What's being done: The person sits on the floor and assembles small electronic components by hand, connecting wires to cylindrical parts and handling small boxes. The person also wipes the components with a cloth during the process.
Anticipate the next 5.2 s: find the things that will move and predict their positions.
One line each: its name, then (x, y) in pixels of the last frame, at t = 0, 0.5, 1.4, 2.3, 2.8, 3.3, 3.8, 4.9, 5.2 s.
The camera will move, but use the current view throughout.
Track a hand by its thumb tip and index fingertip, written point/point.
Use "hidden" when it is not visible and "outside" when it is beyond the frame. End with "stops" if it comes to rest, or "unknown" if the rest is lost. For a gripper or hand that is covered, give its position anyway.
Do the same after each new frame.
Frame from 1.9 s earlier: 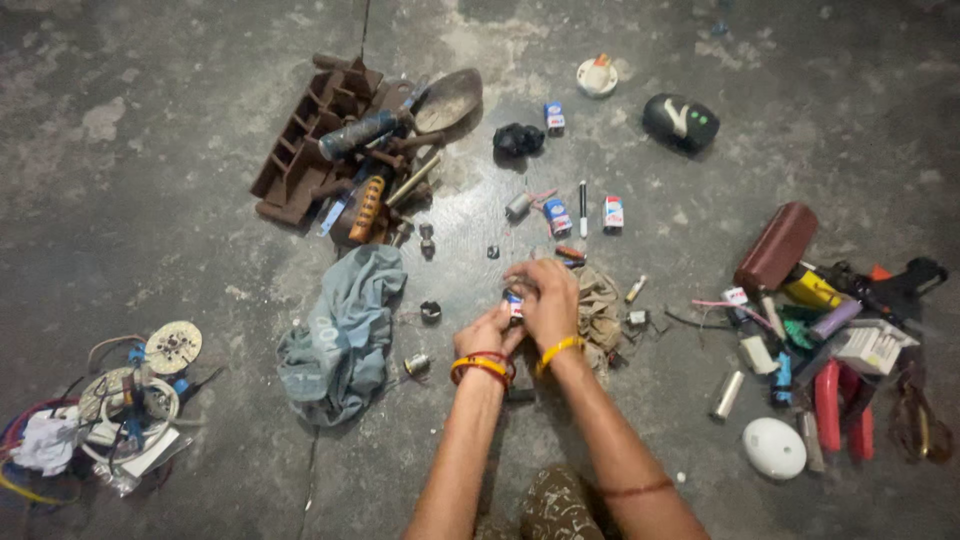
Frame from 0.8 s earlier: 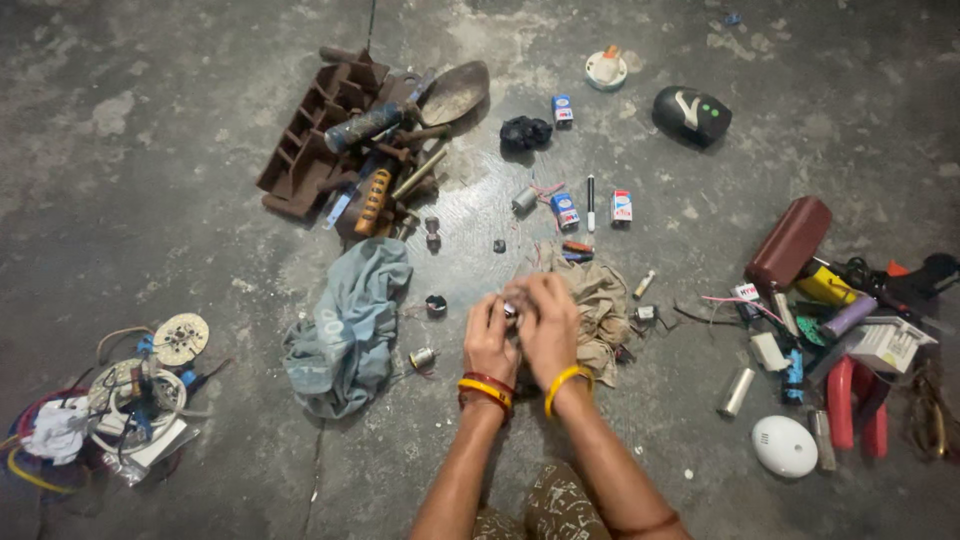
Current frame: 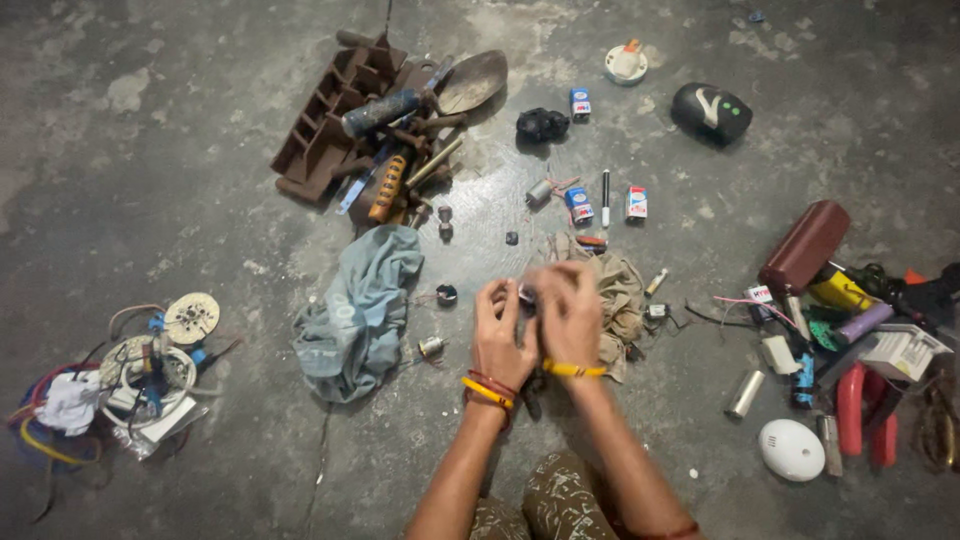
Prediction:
beige cloth: (617, 307) (617, 304) (605, 296) (604, 292) (605, 291) (606, 295) stops
left hand: (527, 323)/(514, 282) (521, 309)/(512, 289) (525, 311)/(512, 292) (527, 313)/(514, 297) (529, 311)/(514, 294) (526, 313)/(515, 297) (526, 313)/(516, 298) (522, 307)/(516, 295) (506, 298)/(506, 286)
right hand: (540, 284)/(543, 272) (527, 294)/(533, 279) (526, 308)/(523, 292) (527, 308)/(523, 294) (530, 308)/(524, 293) (526, 302)/(523, 291) (525, 296)/(522, 287) (533, 285)/(536, 274) (526, 301)/(528, 293)

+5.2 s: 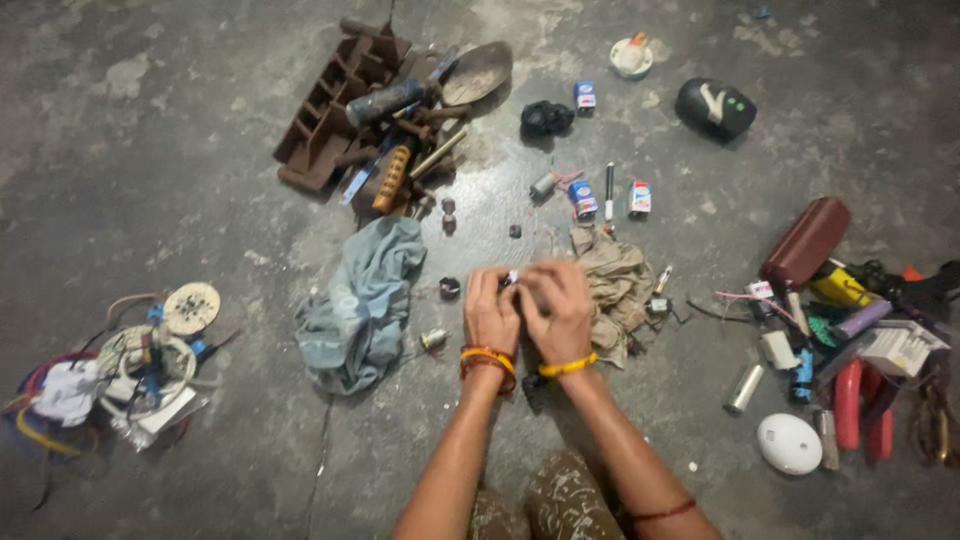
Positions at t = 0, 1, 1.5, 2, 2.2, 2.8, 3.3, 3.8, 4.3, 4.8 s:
blue and white 9V battery: (513, 278) (521, 275) (522, 271) (522, 255) (524, 258) (522, 258) (524, 248) (527, 238) (525, 252) (530, 252)
left hand: (507, 287)/(507, 275) (512, 291)/(504, 279) (497, 288)/(502, 262) (516, 286)/(512, 260) (520, 290)/(511, 266) (523, 275)/(511, 259) (515, 269)/(513, 252) (523, 278)/(512, 257) stops
right hand: (527, 290)/(529, 282) (536, 255)/(541, 248) (539, 249)/(548, 245) (520, 270)/(523, 260) (524, 255)/(531, 247) (527, 256)/(530, 247) (517, 266)/(517, 255) (521, 260)/(523, 249) (524, 244)/(528, 235) (531, 231)/(538, 223)

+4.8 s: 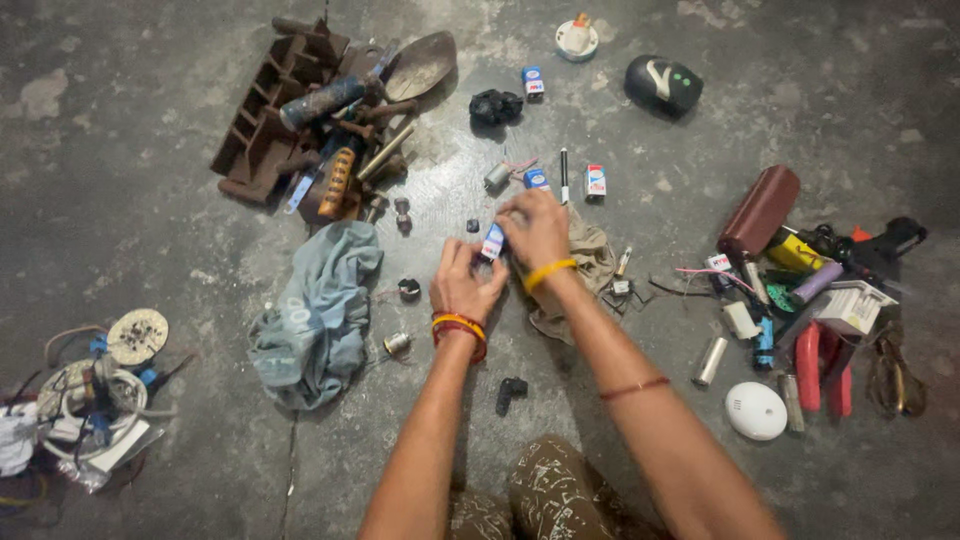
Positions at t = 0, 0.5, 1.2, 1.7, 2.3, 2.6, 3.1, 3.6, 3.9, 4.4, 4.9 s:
blue and white 9V battery: (494, 241) (495, 235) (472, 256) (458, 275) (441, 298) (432, 310) stops
small motor with pink wires and yellow tape: (498, 177) (498, 177) (498, 177) (498, 177) (520, 203) (538, 242) (545, 242) (541, 244) (546, 243) (543, 242) (534, 248)
beige cloth: (583, 270) (587, 264) (558, 270) (548, 274) (558, 262) (565, 288) (575, 275) (559, 296) (543, 304) (538, 314) (540, 317)
left hand: (495, 261)/(481, 247) (496, 246)/(514, 250) (471, 267)/(462, 255) (488, 195)/(478, 173) (507, 207)/(511, 196) (535, 240)/(540, 237) (537, 248)/(530, 234) (536, 244)/(543, 247) (547, 252)/(544, 238) (534, 255)/(539, 240) (521, 257)/(521, 239)
right hand: (497, 218)/(503, 210) (518, 224)/(509, 214) (532, 234)/(526, 227) (559, 228)/(554, 220) (578, 218)/(571, 204) (549, 246)/(561, 225) (648, 208)/(642, 219) (557, 260)/(568, 237) (562, 232)/(559, 225) (554, 243)/(568, 228) (551, 229)/(548, 236)

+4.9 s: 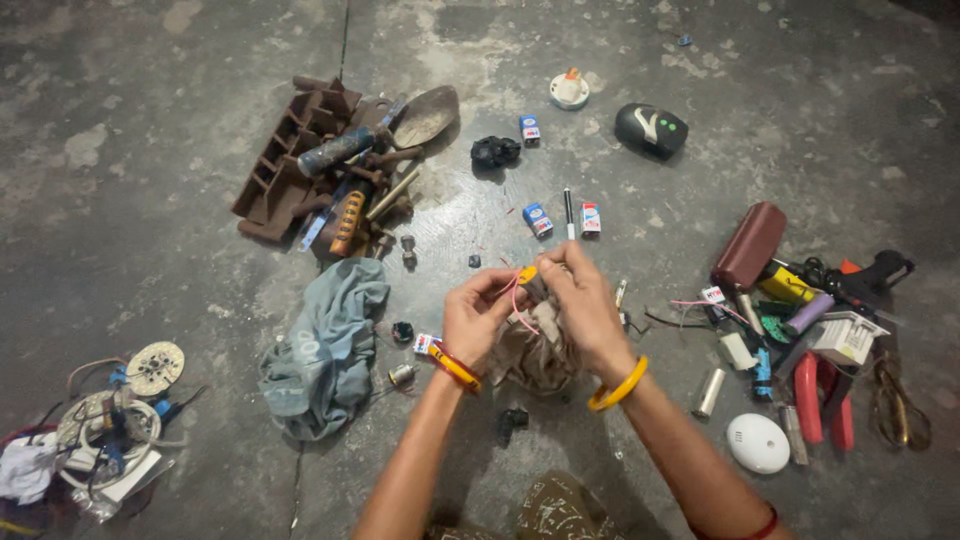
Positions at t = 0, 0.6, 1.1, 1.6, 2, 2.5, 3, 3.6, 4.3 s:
blue and white 9V battery: (537, 220) (537, 220) (537, 220) (537, 220) (537, 220) (537, 299) (526, 314) (520, 321) (532, 321)
small motor with pink wires and yellow tape: (533, 282) (505, 294) (426, 304) (422, 307) stops
beige cloth: (537, 348) (531, 356) (533, 359) (542, 352) (565, 347) (553, 344) (537, 364) (530, 371) (531, 370)
left hand: (519, 291)/(519, 274) (507, 305)/(502, 288) (436, 314)/(424, 303) (446, 288)/(449, 266) (558, 238)/(562, 199) (532, 313)/(531, 279) (522, 325)/(520, 295) (532, 336)/(527, 302) (537, 335)/(530, 300)
right hand: (545, 263)/(543, 269) (520, 300)/(530, 299) (553, 276)/(538, 298) (577, 273)/(552, 301) (624, 264)/(578, 280) (582, 275)/(590, 261) (539, 299)/(537, 282) (542, 328)/(528, 314) (537, 305)/(531, 296)

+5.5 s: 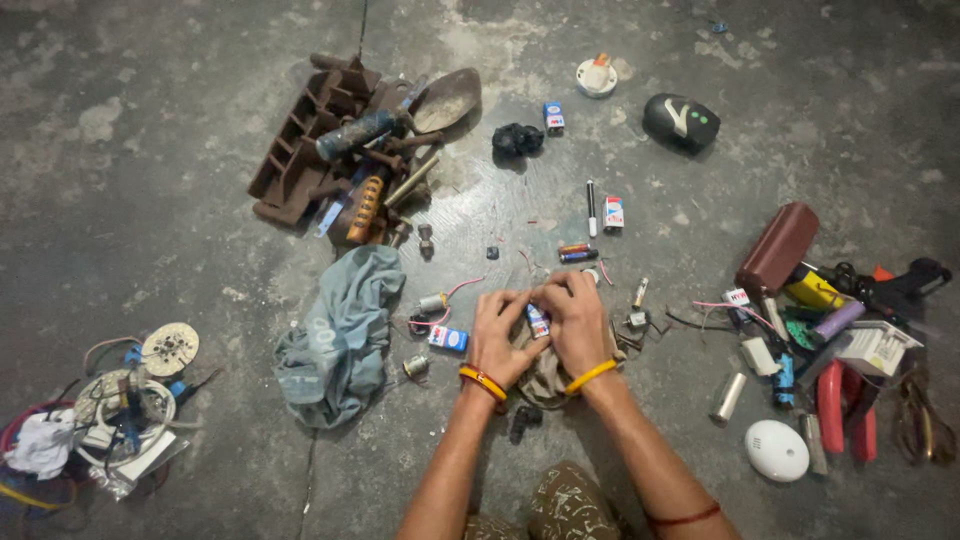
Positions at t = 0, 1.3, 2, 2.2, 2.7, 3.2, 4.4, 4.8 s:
left hand: (546, 338)/(532, 289) (542, 336)/(507, 278) (545, 341)/(544, 302) (538, 337)/(534, 282) (545, 347)/(522, 292) (551, 348)/(536, 330) (543, 344)/(541, 317) (548, 346)/(534, 317)
right hand: (544, 303)/(537, 290) (556, 329)/(538, 313) (559, 331)/(549, 312) (571, 322)/(564, 303) (571, 321)/(565, 302) (547, 311)/(540, 298) (552, 325)/(544, 313) (563, 334)/(544, 316)

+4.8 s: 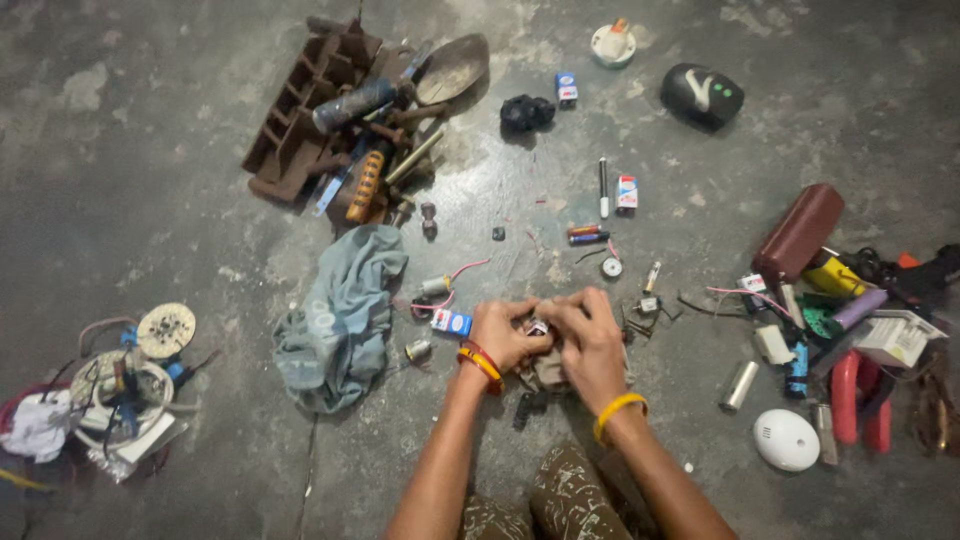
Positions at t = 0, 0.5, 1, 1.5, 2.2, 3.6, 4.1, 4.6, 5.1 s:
blue and white 9V battery: (535, 327) (535, 311) (535, 311) (534, 324) (531, 315) (534, 326) (538, 322) (536, 308) (538, 315)
beige cloth: (549, 366) (550, 370) (546, 372) (545, 374) (544, 376) (551, 371) (550, 367) (553, 369) (564, 345)
left hand: (549, 338)/(536, 308) (535, 334)/(536, 297) (529, 336)/(534, 296) (540, 339)/(532, 302) (537, 341)/(531, 304) (535, 338)/(535, 299) (543, 337)/(536, 298) (543, 334)/(536, 298) (555, 338)/(533, 292)
right hand: (566, 327)/(548, 309) (564, 344)/(539, 320) (555, 347)/(536, 325) (551, 316)/(539, 299) (557, 347)/(538, 329) (549, 322)/(537, 302) (553, 315)/(542, 301) (557, 338)/(541, 320) (581, 287)/(578, 276)

